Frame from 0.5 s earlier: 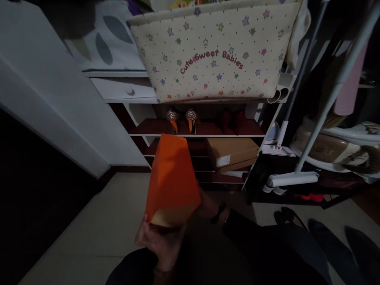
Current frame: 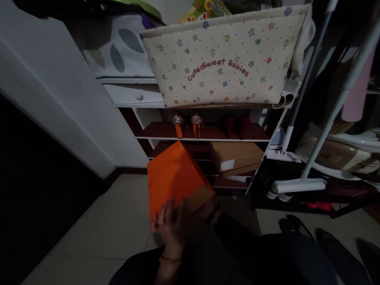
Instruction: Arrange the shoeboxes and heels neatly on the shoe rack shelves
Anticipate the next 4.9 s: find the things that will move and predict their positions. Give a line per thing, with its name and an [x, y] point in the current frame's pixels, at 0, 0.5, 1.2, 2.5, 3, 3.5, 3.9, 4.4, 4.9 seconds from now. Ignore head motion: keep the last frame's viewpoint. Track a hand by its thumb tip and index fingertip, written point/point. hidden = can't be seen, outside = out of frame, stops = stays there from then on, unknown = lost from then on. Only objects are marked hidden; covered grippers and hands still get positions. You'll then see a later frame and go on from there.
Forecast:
orange shoebox: [177, 182] [179, 156] [177, 153] stops
glittery high heel: [178, 123] [178, 123] [178, 123] [155, 125] [162, 127] stops
glittery high heel: [197, 123] [197, 123] [197, 123] [181, 126] [186, 130] [188, 130] stops
dark red high heel: [230, 126] [230, 126] [233, 121] [221, 129] stops
left hand: [187, 210]/[181, 202] [186, 171]/[190, 158] [234, 128]/[232, 114] [159, 125]/[145, 121] [160, 131]/[147, 129] [164, 133]/[148, 129] [174, 147]/[166, 142] [208, 148]/[200, 167] [191, 148]/[203, 174]

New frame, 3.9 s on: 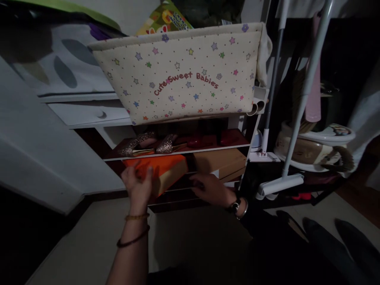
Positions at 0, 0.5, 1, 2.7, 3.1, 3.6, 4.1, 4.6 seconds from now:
brown cardboard shoebox: [221, 165] [221, 165] [221, 165] [223, 165] [220, 164] [217, 169] [220, 176] [223, 191]
left hand: [151, 167]/[142, 161] [187, 167]/[181, 188] [168, 169]/[185, 197] [191, 185]/[193, 189] [202, 181]/[211, 181] unknown
right hand: [193, 188]/[187, 181] [214, 171]/[221, 181] [250, 156]/[239, 189] [226, 180]/[227, 169] [221, 188]/[217, 165] [216, 194]/[206, 179] [218, 207]/[206, 200] [224, 236]/[215, 232]

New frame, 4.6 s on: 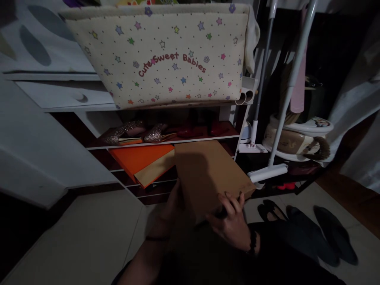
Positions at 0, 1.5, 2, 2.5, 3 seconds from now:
brown cardboard shoebox: [211, 178] [213, 182] [208, 162] [203, 155] [204, 156]
left hand: [183, 178]/[197, 178] [189, 180]/[187, 171] [180, 172]/[186, 166] [177, 172]/[182, 166] [172, 177]/[176, 175]
right hand: [210, 220]/[201, 215] [239, 203]/[233, 197] [221, 171]/[219, 170] [214, 153]/[212, 155] [212, 160]/[205, 166]

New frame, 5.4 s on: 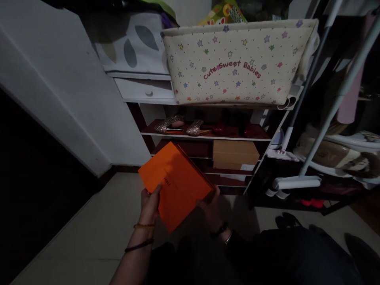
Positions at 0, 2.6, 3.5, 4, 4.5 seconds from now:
orange shoebox: [175, 184] hidden [195, 145] stops
dark red high heel: [222, 129] [222, 129] [222, 127] [233, 123] hidden
dark red high heel: [252, 130] [252, 130] [248, 129] [250, 122] [248, 123]
right hand: [198, 200]/[212, 184] [219, 159]/[219, 152] [247, 135]/[243, 123] [248, 118]/[251, 113] [244, 126]/[250, 117]

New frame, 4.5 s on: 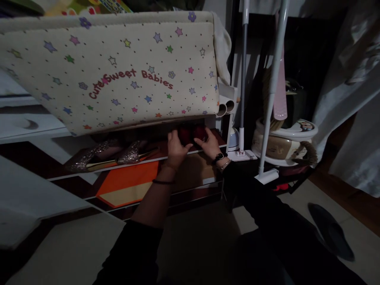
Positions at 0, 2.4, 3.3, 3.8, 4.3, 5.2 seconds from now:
glittery high heel: [94, 155] [108, 147] [112, 149] [111, 149] [108, 151] [100, 155]
glittery high heel: [132, 153] hidden [137, 145] [137, 145] [134, 146] [127, 150]

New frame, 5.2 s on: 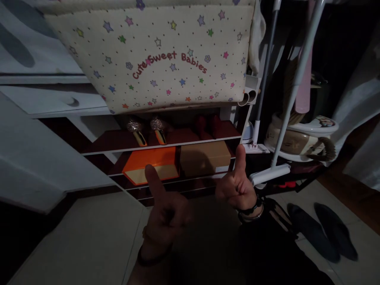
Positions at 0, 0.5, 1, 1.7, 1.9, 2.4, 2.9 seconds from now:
left hand: [185, 230]/[149, 171] [183, 235]/[151, 170] [183, 241]/[152, 171] [182, 241]/[153, 172] [180, 234]/[161, 174] [191, 173]/[182, 169] [199, 178]/[187, 169]
right hand: [226, 208]/[225, 149] [229, 210]/[227, 152] [231, 212]/[230, 154] [232, 214]/[228, 155] [236, 205]/[228, 154] [222, 159]/[230, 150] [215, 169]/[224, 152]

